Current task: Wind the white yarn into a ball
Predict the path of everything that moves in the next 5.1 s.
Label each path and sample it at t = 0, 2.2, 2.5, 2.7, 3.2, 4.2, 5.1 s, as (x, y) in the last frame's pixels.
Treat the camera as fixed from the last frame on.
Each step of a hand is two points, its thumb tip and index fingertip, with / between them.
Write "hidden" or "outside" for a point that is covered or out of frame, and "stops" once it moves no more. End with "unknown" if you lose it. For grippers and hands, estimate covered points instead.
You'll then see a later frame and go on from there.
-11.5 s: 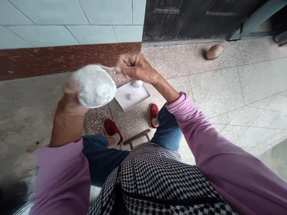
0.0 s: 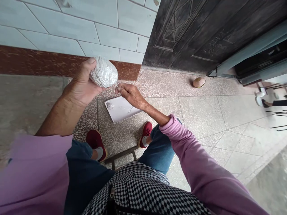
large white yarn ball: (104, 73) hidden hidden (92, 63) (96, 67) (117, 89) (83, 62)
right hand: (108, 85)/(117, 96) (169, 84)/(168, 87) (145, 78)/(140, 76) (115, 77)/(110, 73) (106, 95)/(110, 100) (121, 72)/(127, 80) (114, 88)/(116, 92)

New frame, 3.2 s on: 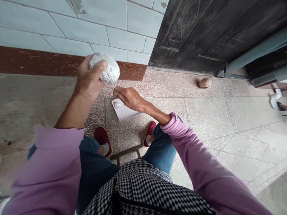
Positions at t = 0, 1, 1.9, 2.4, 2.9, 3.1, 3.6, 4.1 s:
large white yarn ball: (105, 67) (124, 88) (95, 62) (84, 64) (74, 66) (120, 94) (109, 87) (107, 87)
left hand: (110, 63)/(101, 58) (128, 92)/(126, 83) (83, 60)/(95, 52) unknown
right hand: (113, 93)/(117, 98) (127, 71)/(133, 80) (120, 87)/(123, 91) (140, 100)/(141, 103) (135, 95)/(141, 95) (129, 92)/(134, 95) (122, 83)/(136, 86) (122, 78)/(134, 87)

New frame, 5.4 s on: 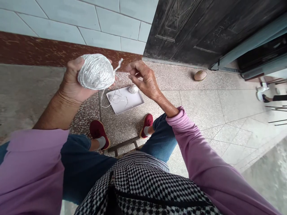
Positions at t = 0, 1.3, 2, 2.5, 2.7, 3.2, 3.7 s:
large white yarn ball: (96, 72) (98, 74) (95, 71) (91, 68) (95, 69) (96, 68) (98, 69)
left hand: (80, 54)/(105, 61) (86, 58)/(104, 63) (62, 45)/(100, 61) (72, 49)/(95, 59) (76, 48)/(99, 58) (64, 42)/(99, 58) (70, 43)/(101, 60)
right hand: (120, 75)/(127, 73) (122, 79)/(128, 79) (114, 67)/(125, 76) (144, 68)/(146, 76) (144, 64)/(143, 63) (121, 71)/(136, 79) (129, 68)/(136, 79)

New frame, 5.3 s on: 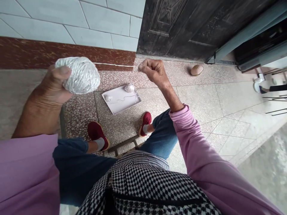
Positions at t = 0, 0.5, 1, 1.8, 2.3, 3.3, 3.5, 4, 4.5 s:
large white yarn ball: (79, 75) (94, 87) (88, 79) (78, 79) (100, 90) (104, 81) (105, 83) (108, 93) (115, 99)
left hand: (69, 65)/(75, 58) (97, 89)/(99, 77) (88, 78)/(99, 72) (75, 81)/(97, 61) (107, 94)/(116, 79) (110, 89)/(109, 72) (111, 91)/(108, 71) (111, 99)/(115, 82) (120, 103)/(121, 91)
right hand: (134, 59)/(141, 72) (139, 50)/(145, 68) (121, 78)/(113, 65) (110, 66)/(125, 77) (112, 73)/(117, 76) (103, 67)/(116, 85) (116, 56)/(118, 76) (115, 60)/(126, 75) (105, 71)/(115, 81)

